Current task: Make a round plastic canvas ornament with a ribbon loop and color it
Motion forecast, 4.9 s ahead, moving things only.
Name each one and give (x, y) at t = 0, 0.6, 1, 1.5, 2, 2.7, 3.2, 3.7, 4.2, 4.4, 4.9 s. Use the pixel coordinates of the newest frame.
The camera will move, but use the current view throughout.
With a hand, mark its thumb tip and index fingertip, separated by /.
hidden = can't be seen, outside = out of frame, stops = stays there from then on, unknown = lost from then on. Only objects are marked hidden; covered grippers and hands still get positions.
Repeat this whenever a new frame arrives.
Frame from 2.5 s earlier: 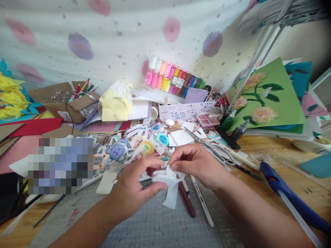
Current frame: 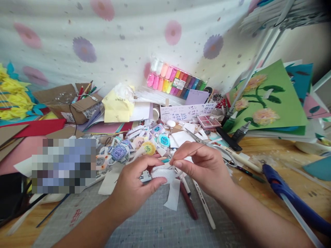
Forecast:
white round ornament with ribbon loop: (164, 174) (165, 178) (164, 178) (164, 181) (164, 182) (152, 158) (157, 162) (156, 161) (163, 170) stops
left hand: (163, 177)/(162, 166) (165, 179)/(166, 172) (163, 178)/(163, 170) (166, 180)/(164, 173) (169, 180)/(163, 175) (150, 154)/(150, 150) (159, 160)/(155, 153) (158, 159)/(153, 158) (165, 168)/(163, 161) (166, 168)/(164, 163) (164, 164)/(161, 171)
right hand: (174, 164)/(176, 163) (170, 167)/(172, 166) (175, 163)/(177, 162) (169, 161)/(170, 168) (171, 158)/(173, 167) (174, 151)/(169, 158) (176, 148)/(171, 152) (190, 137)/(185, 141) (176, 149)/(171, 154) (175, 150)/(170, 156) (173, 149)/(168, 154)

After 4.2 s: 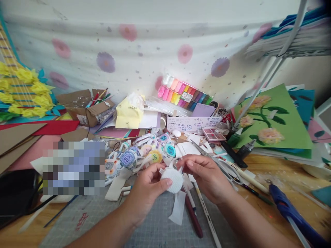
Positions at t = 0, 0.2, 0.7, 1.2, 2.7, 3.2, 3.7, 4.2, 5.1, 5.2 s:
white round ornament with ribbon loop: (173, 180) (174, 182) (173, 181) (171, 183) (164, 170) (164, 165) (173, 160) (177, 158) (174, 160) (174, 161)
white bottle with cartoon print: hidden hidden hidden hidden (36, 183) (36, 183) (36, 183) (42, 195) (39, 189) (39, 189)
left hand: (174, 179)/(172, 171) (175, 179)/(173, 173) (172, 175)/(169, 181) (172, 177)/(166, 184) (163, 165)/(162, 168) (164, 163)/(163, 163) (156, 164)/(153, 159) (50, 172)/(31, 163) unknown
right hand: (186, 161)/(181, 165) (185, 162)/(180, 168) (183, 160)/(177, 164) (182, 161)/(177, 165) (177, 170)/(173, 174) (179, 166)/(174, 169) (182, 161)/(177, 163) (186, 160)/(182, 161) stops

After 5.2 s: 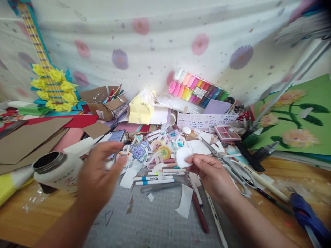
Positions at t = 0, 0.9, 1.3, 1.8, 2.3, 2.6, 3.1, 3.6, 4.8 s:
white round ornament with ribbon loop: (184, 158) (174, 170) (174, 178) (169, 168) (164, 167) (164, 167) (164, 167) (164, 167) (174, 171)
right hand: (194, 159)/(189, 160) (199, 155)/(193, 157) (196, 158)/(192, 157) (188, 166)/(187, 164) (179, 177)/(176, 176) (178, 180)/(174, 179) (187, 169)/(186, 168) (194, 160)/(192, 160) (179, 180)/(178, 167)

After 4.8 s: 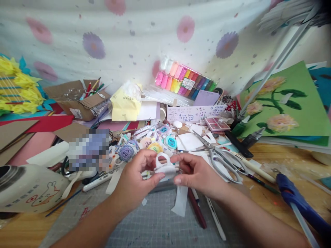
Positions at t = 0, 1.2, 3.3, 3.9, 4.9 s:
white round ornament with ribbon loop: (165, 170) (167, 176) (157, 160) stops
blue hot glue gun: (300, 202) (300, 202) (304, 200) (323, 180) (323, 184)
left hand: (162, 172)/(156, 158) (167, 184)/(164, 175) (159, 156)/(155, 149) (157, 161)/(152, 149) (157, 159)/(153, 149)
right hand: (172, 179)/(170, 165) (171, 178)/(177, 177) (314, 218)/(303, 197) (321, 185)/(316, 194) (314, 193)/(318, 195)

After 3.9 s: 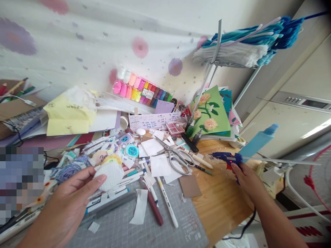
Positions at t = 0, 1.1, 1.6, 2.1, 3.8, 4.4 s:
white round ornament with ribbon loop: (110, 176) (110, 176) (111, 177) (111, 177) (111, 183) (115, 192)
blue hot glue gun: (230, 160) (230, 163) (234, 166) (233, 166) (229, 164) (229, 164)
right hand: (232, 163)/(231, 170) (230, 170)/(233, 170) (236, 174)/(237, 173) (234, 174)/(235, 172) (193, 167)/(192, 169) (121, 175)/(127, 172)

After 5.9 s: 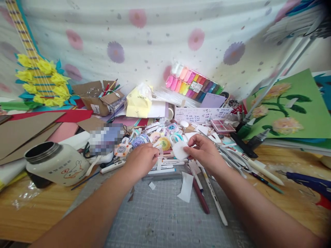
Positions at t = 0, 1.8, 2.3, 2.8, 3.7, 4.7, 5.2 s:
narrow white ribbon strip: hidden hidden hidden hidden hidden (153, 141) (165, 161)
right hand: (183, 147)/(190, 147) (184, 141)/(185, 140) (184, 141)/(186, 143) (184, 147)/(189, 146) (183, 151)/(187, 151) (185, 148)/(182, 146) (164, 165)/(161, 161)

